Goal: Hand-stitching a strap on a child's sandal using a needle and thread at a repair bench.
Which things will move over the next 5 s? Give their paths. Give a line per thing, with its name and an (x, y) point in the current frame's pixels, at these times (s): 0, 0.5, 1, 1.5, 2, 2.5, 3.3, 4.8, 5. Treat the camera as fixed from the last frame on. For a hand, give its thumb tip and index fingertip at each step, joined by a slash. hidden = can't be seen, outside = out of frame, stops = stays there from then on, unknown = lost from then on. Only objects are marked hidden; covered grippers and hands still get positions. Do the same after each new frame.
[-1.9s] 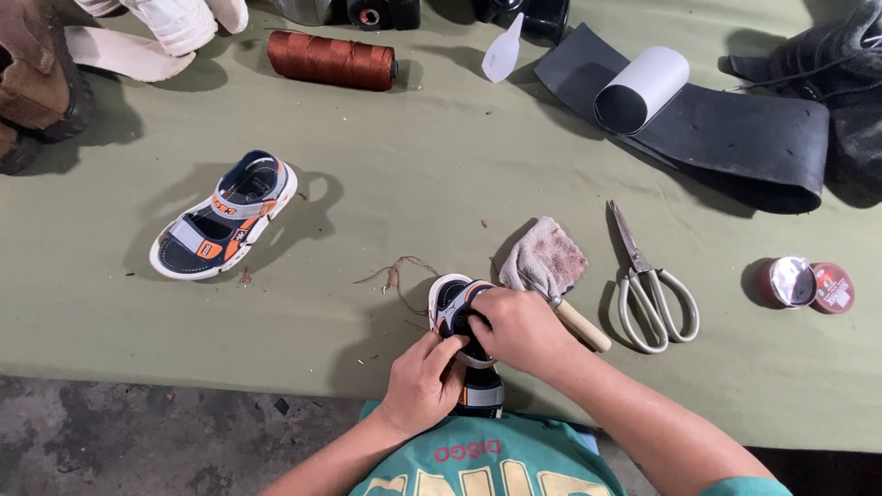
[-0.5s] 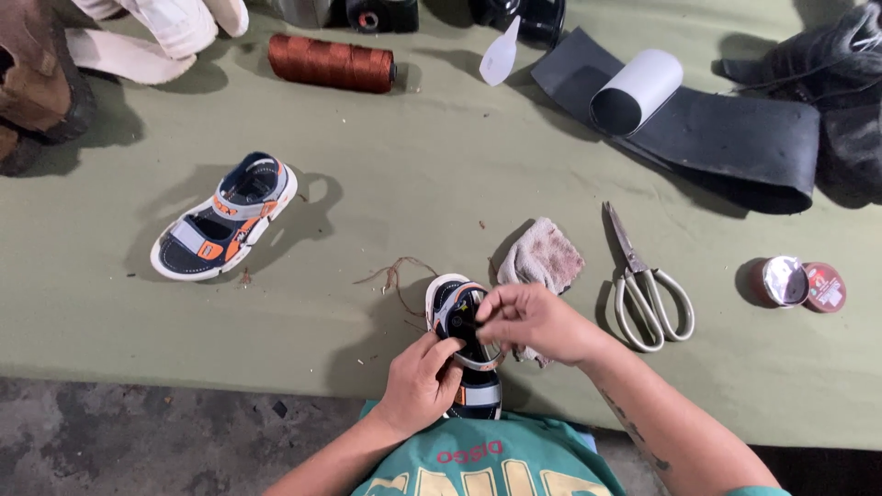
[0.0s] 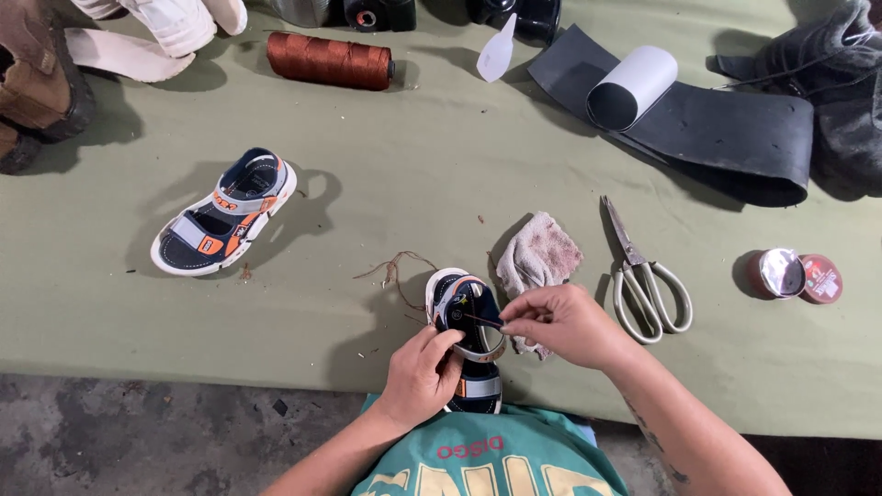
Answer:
strand of brown thread: (400, 274) (398, 273) (396, 272) (396, 272) (395, 271) (398, 272) (396, 272) (402, 258) (402, 257)
left hand: (451, 349)/(459, 337) (452, 350)/(459, 334) (450, 353)/(460, 341) (455, 355)/(456, 344) (451, 355)/(456, 343) (453, 352)/(456, 345) (442, 356)/(453, 339) (391, 264)/(391, 284) (397, 265)/(401, 284)
right hand: (505, 329)/(502, 324) (500, 301)/(491, 304) (478, 325)/(490, 341) (485, 330)/(474, 342) (478, 316)/(478, 339) (488, 329)/(492, 353) (466, 323)/(447, 332) (449, 358)/(456, 296) (438, 358)/(432, 295)

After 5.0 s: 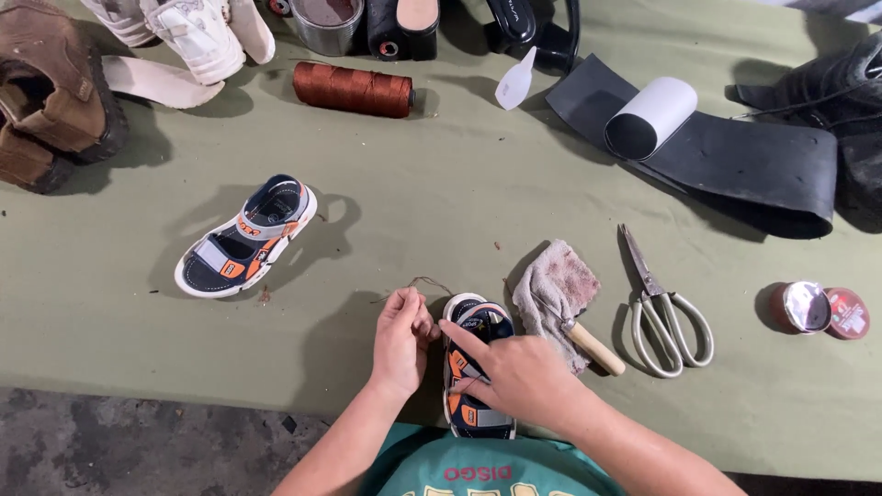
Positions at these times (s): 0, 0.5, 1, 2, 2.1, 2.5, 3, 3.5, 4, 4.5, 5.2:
navy and orange child's sandal: (475, 365) (477, 365) (477, 366) (467, 332) (464, 333) (465, 329) (462, 331) (460, 333) (461, 335) (476, 368) (478, 368)
strand of brown thread: (420, 282) (417, 283) (420, 283) (428, 277) (426, 275) (410, 280) (405, 281) (400, 283) (401, 284) (411, 290) (407, 296)
left hand: (415, 291)/(418, 310) (403, 292)/(406, 307) (412, 297)/(417, 310) (427, 297)/(431, 308) (428, 294)/(434, 308) (432, 312)/(433, 323) unknown
right hand: (454, 387)/(449, 322) (460, 381)/(459, 319) (453, 388)/(448, 312) (465, 367)/(446, 303) (456, 370)/(447, 301) (471, 353)/(448, 303) (527, 342)/(525, 318) (537, 325)/(547, 293) (518, 345)/(524, 319) (537, 321)/(537, 317) (556, 327)/(554, 322)

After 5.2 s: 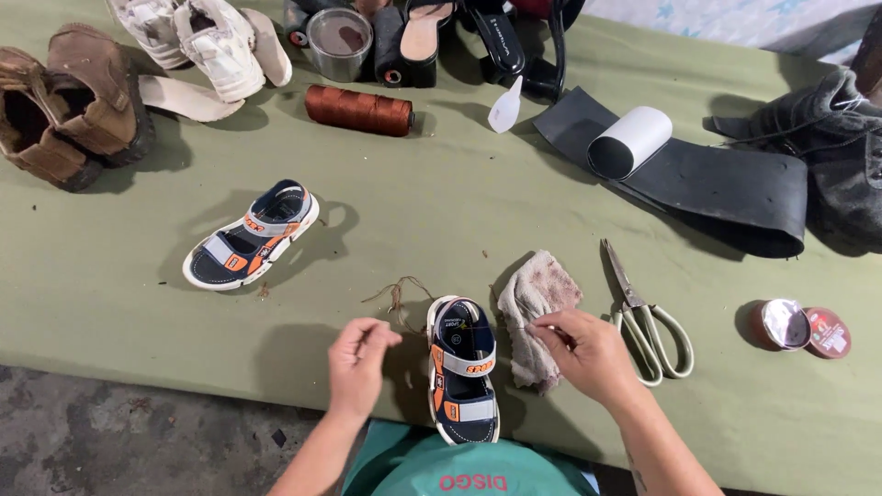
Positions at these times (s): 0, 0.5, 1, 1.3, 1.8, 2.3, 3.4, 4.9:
wooden-handled stitching awl: (576, 356) (576, 356) (576, 356) (576, 356) (576, 356) (576, 356) (576, 359) (512, 360)
strand of brown thread: (397, 299) (394, 310) (394, 310) (394, 310) (402, 311) (388, 331) (377, 318) (377, 318)
left hand: (385, 330)/(393, 331) (267, 319)/(264, 321) (420, 348)/(434, 330) (425, 349)/(435, 330) (407, 340)/(403, 351) (309, 341)/(307, 339) (431, 354)/(434, 343) (456, 383)/(443, 340)
right hand: (535, 332)/(534, 328) (574, 306)/(584, 286) (444, 402)/(458, 362) (434, 443)/(459, 370) (439, 442)/(461, 365) (438, 442)/(467, 370) (569, 352)/(579, 336) (523, 365)/(520, 350)

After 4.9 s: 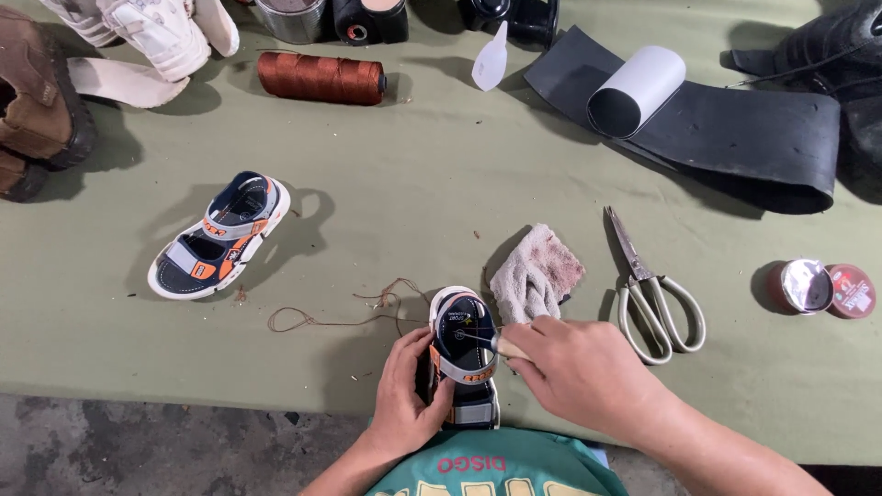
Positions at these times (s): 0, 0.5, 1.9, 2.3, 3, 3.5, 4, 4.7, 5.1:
wooden-handled stitching awl: (507, 347) (496, 338) (482, 335) (480, 333) (485, 333) (468, 330) (486, 334) (480, 332) (487, 333)
strand of brown thread: (358, 316) (358, 316) (358, 316) (358, 316) (358, 316) (358, 316) (358, 316) (358, 316) (314, 319)
left hand: (448, 379)/(432, 333) (442, 378)/(430, 336) (443, 378)/(432, 335) (423, 358)/(416, 304) (425, 360)/(433, 300) (428, 359)/(430, 305) (427, 358)/(425, 302) (405, 333)/(408, 324) (404, 332)/(402, 334)
right hand: (518, 358)/(514, 341) (494, 350)/(514, 345) (489, 350)/(500, 345) (486, 347)/(494, 335) (490, 345)/(481, 319) (474, 339)/(471, 328) (487, 344)/(486, 327) (484, 348)/(485, 326) (492, 349)/(494, 327)

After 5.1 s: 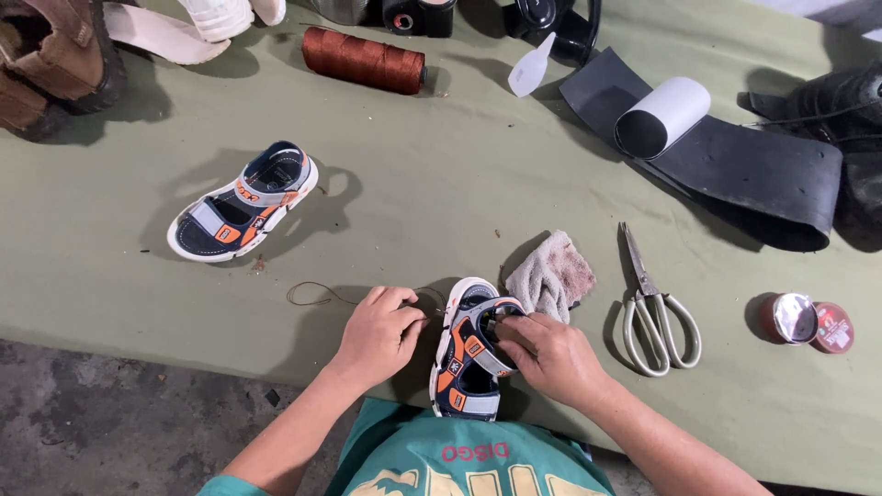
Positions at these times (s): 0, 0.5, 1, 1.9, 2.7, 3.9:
wooden-handled stitching awl: (502, 329) (512, 342) stops
strand of brown thread: (338, 296) (330, 293) (354, 300) (378, 302) (354, 275) (380, 287)
left hand: (418, 321)/(415, 322) (433, 291)/(447, 285) (431, 315)/(444, 304) (438, 323)/(439, 335) (433, 296)/(447, 295) (434, 322)/(440, 327)
right hand: (504, 346)/(507, 325) (508, 350)/(512, 339) stops

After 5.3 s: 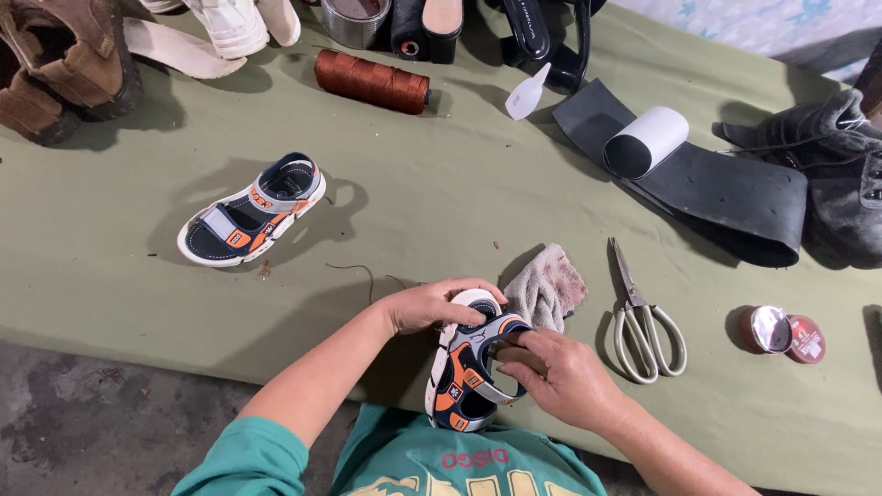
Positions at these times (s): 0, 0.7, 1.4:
left hand: (481, 319)/(503, 306) (470, 334)/(496, 325) (470, 328)/(502, 320)
right hand: (507, 364)/(512, 355) (513, 382)/(505, 375) (515, 377)/(513, 356)

